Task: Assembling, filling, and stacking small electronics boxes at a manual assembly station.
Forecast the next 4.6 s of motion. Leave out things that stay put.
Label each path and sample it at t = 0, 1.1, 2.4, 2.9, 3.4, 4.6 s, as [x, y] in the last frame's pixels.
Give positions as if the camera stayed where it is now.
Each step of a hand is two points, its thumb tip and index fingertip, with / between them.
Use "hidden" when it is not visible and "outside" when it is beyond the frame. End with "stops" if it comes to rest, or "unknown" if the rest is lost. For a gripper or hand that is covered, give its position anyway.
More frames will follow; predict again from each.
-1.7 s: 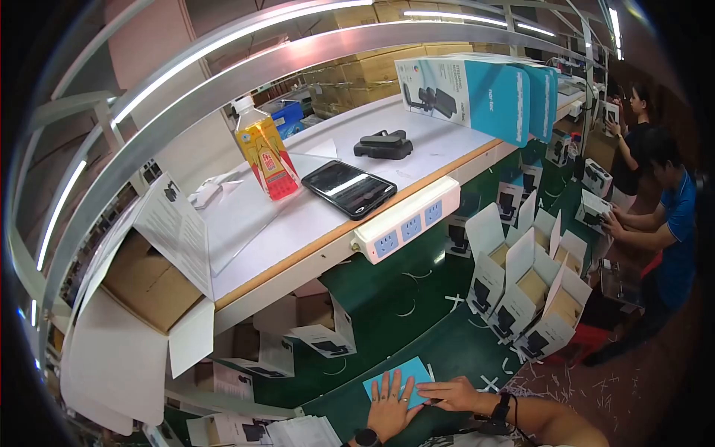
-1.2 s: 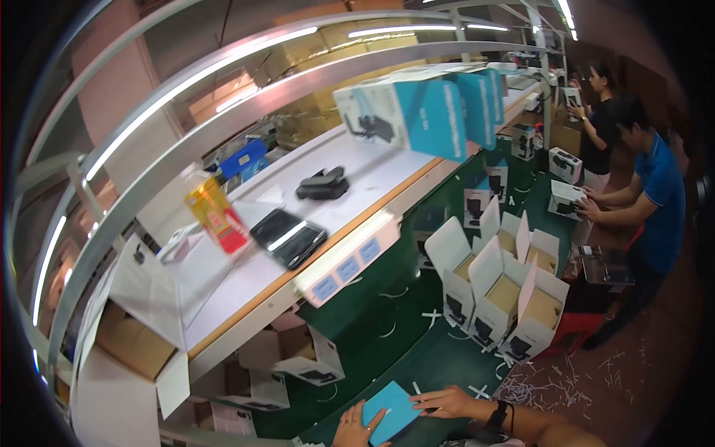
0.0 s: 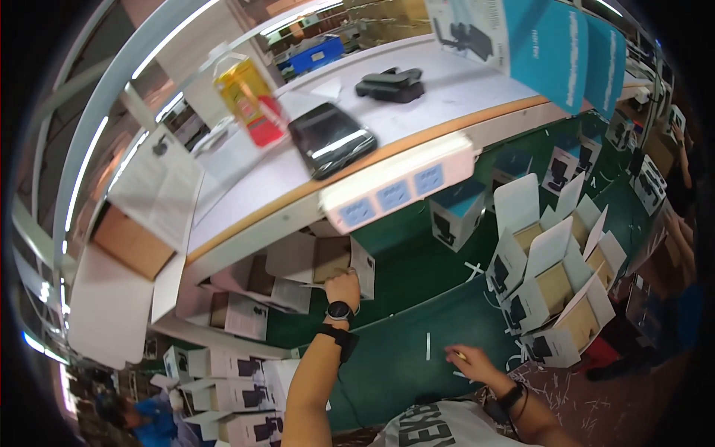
white product box with blue lid: [337, 264] [383, 329] [382, 341] [382, 341] [382, 335] [390, 340]
yellow utility knife: [459, 355] hidden [471, 385] [467, 374] [424, 336] [430, 323]
white instruction leaflet: hidden [285, 382] [329, 384] [345, 348] hidden hidden
left hand: [348, 280]/[347, 271] [373, 348]/[371, 337] [325, 385]/[294, 367] [354, 358]/[334, 335] [402, 366]/[381, 334] [418, 373]/[406, 340]
right hand: [450, 359]/[447, 350] [415, 339]/[420, 333] [463, 369]/[457, 371] [460, 379]/[456, 378] [414, 337]/[417, 332] [420, 337]/[425, 328]

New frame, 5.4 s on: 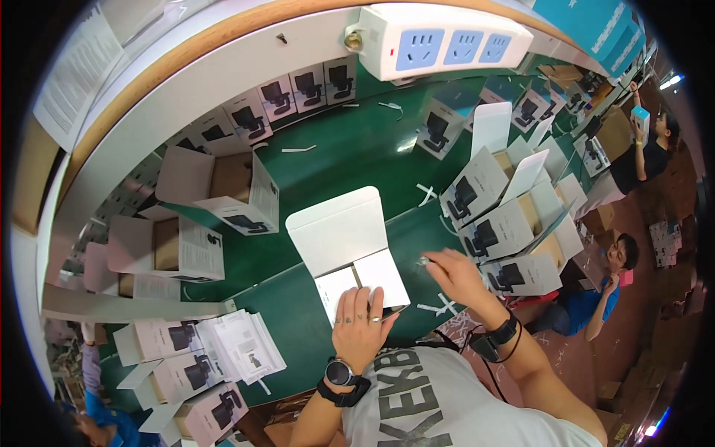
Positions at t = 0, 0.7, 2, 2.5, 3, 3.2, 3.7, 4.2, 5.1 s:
white product box with blue lid: [360, 282] [346, 284] [358, 289] [359, 284] [363, 285] [370, 285] [424, 237] [437, 143] [432, 145]
white product box with blue lid: [239, 190] [239, 190] [239, 190] [239, 190] [239, 190] [239, 190] [239, 190] [239, 190] [293, 191]
yellow utility knife: [428, 263] [336, 292] [412, 314] hidden hidden hidden [446, 281] [450, 331] [403, 288]
left hand: [391, 317]/[379, 288] [373, 332]/[372, 305] [351, 331]/[337, 306] [383, 332]/[376, 290] [373, 326]/[371, 288] [365, 324]/[365, 283] [389, 268]/[386, 223] [383, 146]/[368, 139] [296, 217]/[287, 208]
right hand: [429, 270]/[428, 259] [332, 298]/[328, 290] [393, 314]/[392, 288] [397, 319]/[386, 307] [395, 319]/[390, 308] [392, 318]/[387, 307] [434, 280]/[431, 271] [447, 319]/[443, 312] [396, 300]/[387, 293]

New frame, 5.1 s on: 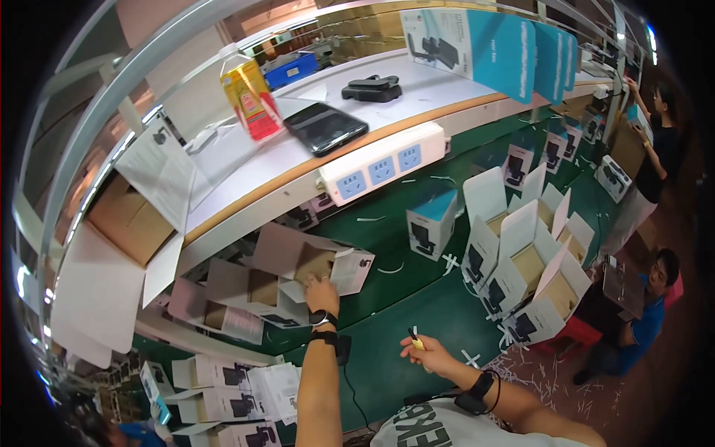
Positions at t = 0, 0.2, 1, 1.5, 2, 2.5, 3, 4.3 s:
white product box with blue lid: [326, 266] [353, 285] [385, 324] [385, 334] [381, 327] [377, 332] [394, 336] [383, 333]
yellow utility knife: [416, 340] [437, 343] [483, 361] [457, 343] [427, 321] hidden hidden [442, 358]
white instruction leaflet: [276, 391] [276, 391] [276, 391] [276, 391] [276, 391] [276, 391] [276, 391] [341, 353]
left hand: [331, 285]/[324, 279] [355, 306]/[351, 297] [381, 372]/[376, 362] [374, 352]/[367, 341] [373, 346]/[362, 335] [369, 350]/[357, 339] [385, 352]/[371, 342] [351, 366]/[335, 348]
right hand: [409, 349]/[402, 344] [422, 350]/[421, 340] [468, 372]/[474, 356] [413, 335]/[425, 325] [407, 328]/[419, 321] [405, 333]/[414, 321] [419, 334]/[427, 322] [437, 362]/[433, 355]

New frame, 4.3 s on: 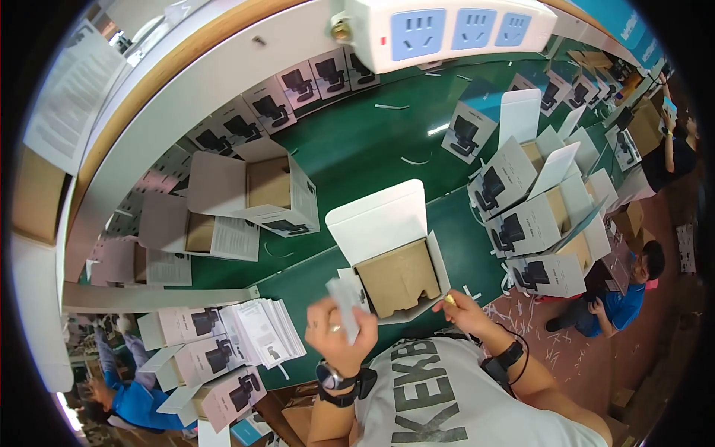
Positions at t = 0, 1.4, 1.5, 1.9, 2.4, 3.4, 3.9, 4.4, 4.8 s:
white product box with blue lid: [398, 277] [399, 270] [398, 271] hidden hidden [388, 268] [385, 270] [384, 268] [381, 276]
yellow utility knife: [449, 299] [445, 239] [445, 240] [446, 244] [445, 235] [368, 263] [362, 268] [357, 279] [455, 238]
left hand: [355, 319]/[336, 298] [419, 307]/[410, 266] [419, 307]/[410, 267] unknown
right hand: [444, 305]/[439, 295] [440, 241]/[438, 235] [440, 246]/[439, 240] [444, 250]/[443, 243] [426, 248]/[434, 241] [371, 268]/[371, 264] [366, 271]/[365, 267] [360, 286]/[358, 275] [449, 240]/[455, 211]

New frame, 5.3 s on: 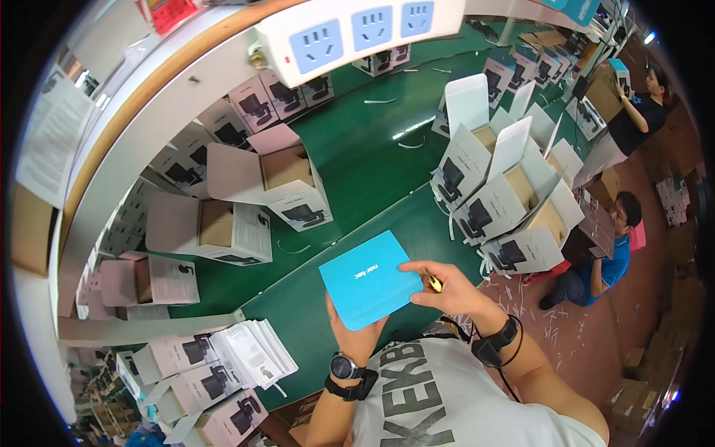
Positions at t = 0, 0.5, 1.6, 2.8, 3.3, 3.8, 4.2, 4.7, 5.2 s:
white product box with blue lid: [371, 279] [363, 281] [356, 283] [367, 280] [360, 282] [360, 284] [357, 286] [352, 285] [343, 287]
yellow utility knife: [433, 283] [424, 302] [419, 306] [404, 315] [412, 309] [408, 319] [383, 335] [391, 324] [398, 304]
left hand: [387, 311]/[369, 287] [355, 329]/[334, 300] [336, 330]/[322, 305] [335, 329]/[332, 311] [327, 332]/[326, 314] [331, 339]/[324, 311] [371, 325]/[355, 286] [348, 331]/[344, 286] [321, 343]/[308, 306]
right hand: [412, 300]/[402, 272] [404, 300]/[401, 282] [401, 305]/[398, 294] [399, 310]/[389, 297] [401, 312]/[391, 297] [407, 316]/[390, 302] [384, 333]/[370, 314] [376, 326]/[368, 316] [378, 304]/[373, 300]

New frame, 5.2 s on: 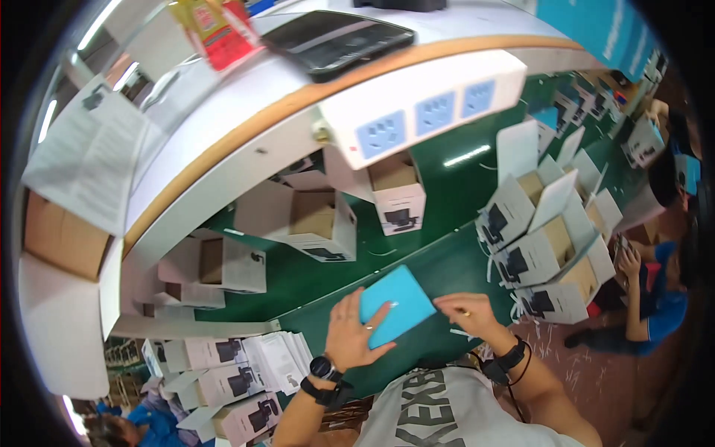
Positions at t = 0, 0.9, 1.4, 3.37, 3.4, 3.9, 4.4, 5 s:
white product box with blue lid: [393, 305] [296, 245] stops
open white product box: [397, 192] [404, 249] [374, 345] [412, 324] [412, 325] hidden hidden [404, 326]
yellow utility knife: [461, 312] [440, 275] [438, 350] [448, 287] [449, 287] [450, 288] [452, 293] [496, 338]
left hand: [386, 343]/[384, 305] [304, 325]/[276, 321] [285, 372]/[254, 376] [436, 348]/[414, 316] [436, 348]/[414, 316] unknown
right hand: [444, 311]/[440, 306] [421, 278]/[427, 279] [423, 360]/[417, 352] [441, 289]/[444, 283] [442, 290]/[445, 285] [445, 293]/[449, 287] [437, 301]/[450, 299] [484, 341]/[491, 331]

